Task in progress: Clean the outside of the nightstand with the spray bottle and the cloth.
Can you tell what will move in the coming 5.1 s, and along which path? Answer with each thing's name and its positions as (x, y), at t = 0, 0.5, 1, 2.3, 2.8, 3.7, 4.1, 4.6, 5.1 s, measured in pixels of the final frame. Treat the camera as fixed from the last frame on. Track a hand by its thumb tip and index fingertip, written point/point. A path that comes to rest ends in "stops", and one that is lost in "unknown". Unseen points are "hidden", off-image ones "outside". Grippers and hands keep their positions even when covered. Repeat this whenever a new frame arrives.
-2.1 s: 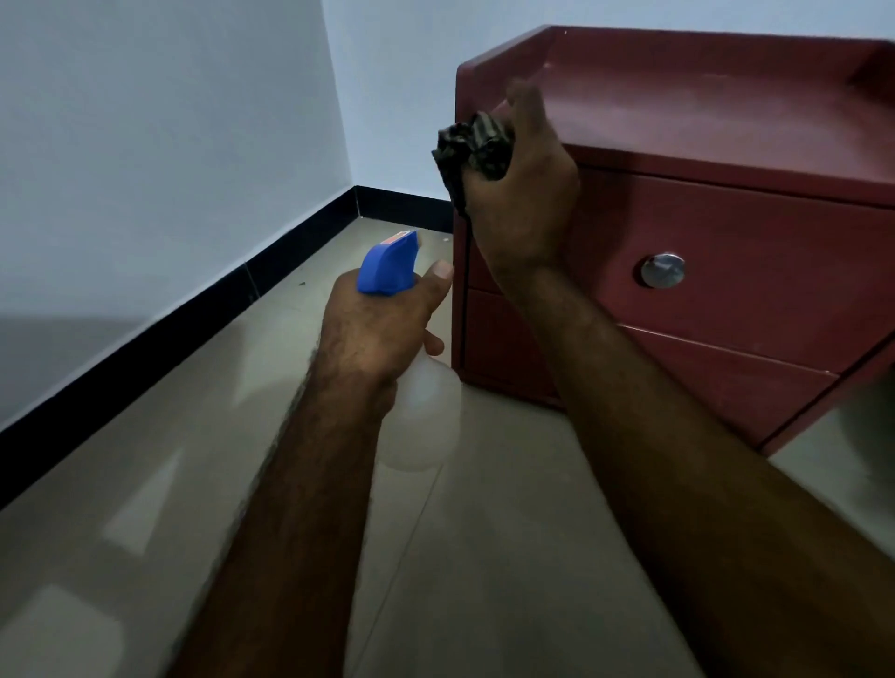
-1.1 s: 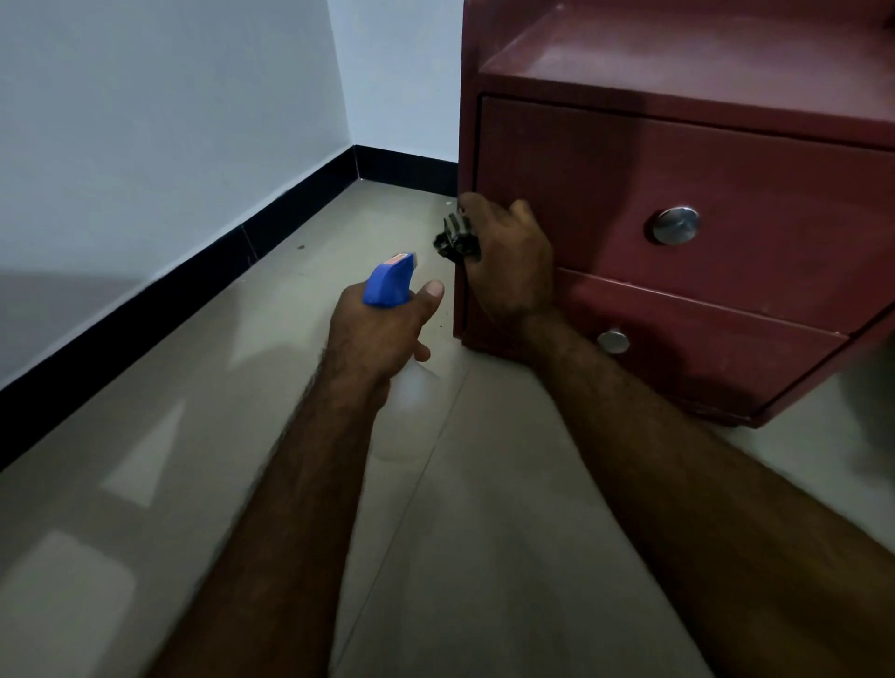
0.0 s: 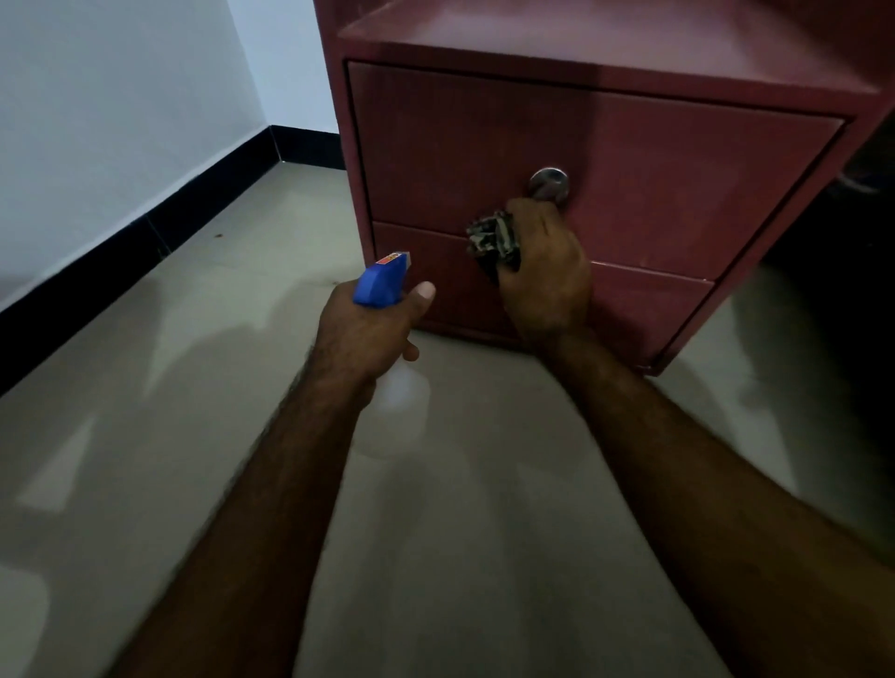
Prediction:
translucent spray bottle with blue head: (387, 361) (477, 373) (518, 390) (452, 396) (453, 402) (405, 398) (369, 389) (318, 380) (312, 375)
dark checkered cloth: (494, 240) (658, 275) (716, 307) (612, 308) (670, 350) (599, 359) (502, 339) (404, 319) (396, 320)
left hand: (426, 280)/(396, 276) (533, 293)/(513, 287) (578, 314)/(558, 312) (500, 329)/(471, 315) (502, 337)/(473, 318) (446, 330)/(417, 316) (402, 320)/(377, 312) (347, 308)/(329, 313) (341, 301)/(320, 309)
right hand: (511, 255)/(512, 210) (670, 294)/(693, 248) (720, 315)/(753, 281) (623, 319)/(665, 297) (677, 351)/(724, 337) (600, 358)/(634, 361) (500, 340)/(533, 342) (404, 327)/(434, 322) (397, 330)/(427, 324)

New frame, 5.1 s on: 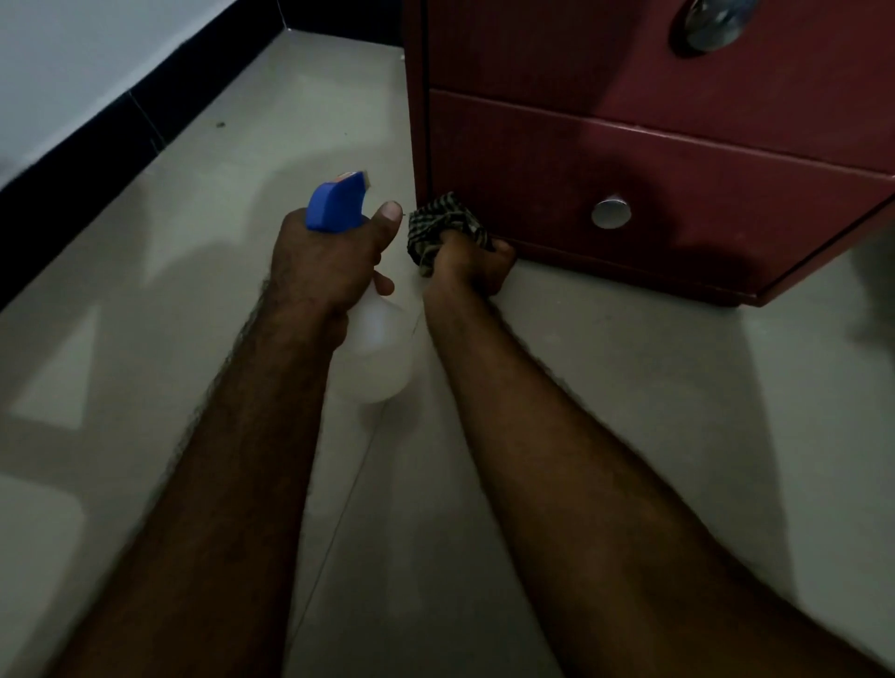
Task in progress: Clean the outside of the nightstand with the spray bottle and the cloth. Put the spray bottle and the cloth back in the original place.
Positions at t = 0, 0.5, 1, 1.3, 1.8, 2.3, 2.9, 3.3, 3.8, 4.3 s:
translucent spray bottle with blue head: (358, 295) (409, 286) (412, 283) (419, 285) (428, 279) (533, 101) hidden hidden hidden hidden
dark checkered cloth: (445, 231) (544, 232) (557, 169) (593, 164) (631, 205) (749, 88) hidden hidden hidden hidden
left hand: (394, 198)/(365, 209) (455, 182)/(418, 183) (464, 174)/(414, 169) (471, 178)/(427, 178) (489, 166)/(446, 174) outside unknown
right hand: (447, 244)/(482, 237) (534, 245)/(551, 248) (558, 172)/(557, 166) (583, 171)/(584, 162) (628, 218)/(663, 175) (748, 93)/(782, 44) unknown

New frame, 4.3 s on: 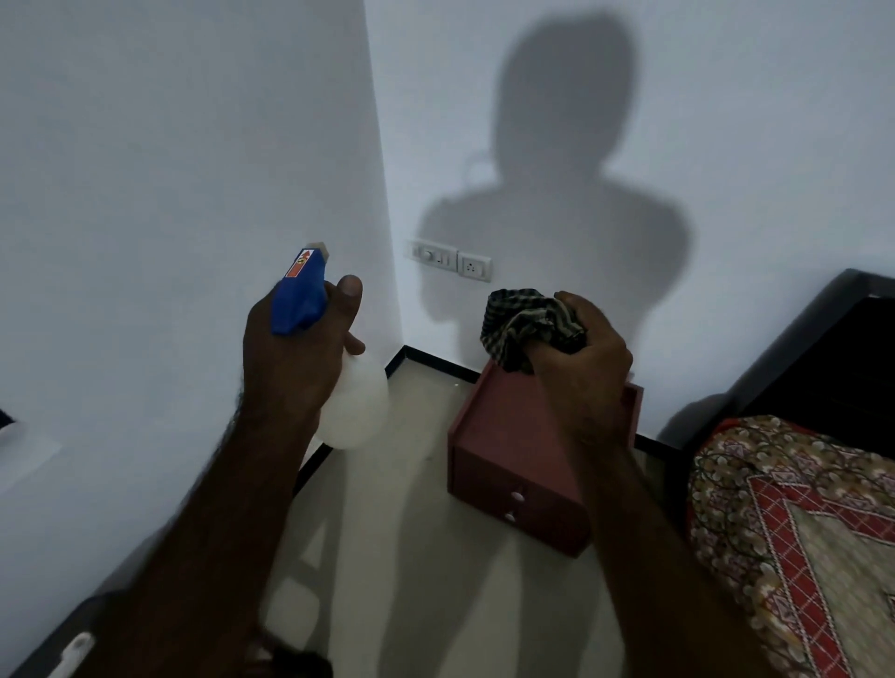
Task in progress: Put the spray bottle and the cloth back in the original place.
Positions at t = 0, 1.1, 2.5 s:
translucent spray bottle with blue head: (331, 354) outside outside
dark checkered cloth: (529, 326) (98, 540) outside
left hand: (349, 272)/(338, 292) outside outside
right hand: (527, 326)/(550, 298) (86, 551)/(106, 506) outside/(59, 671)

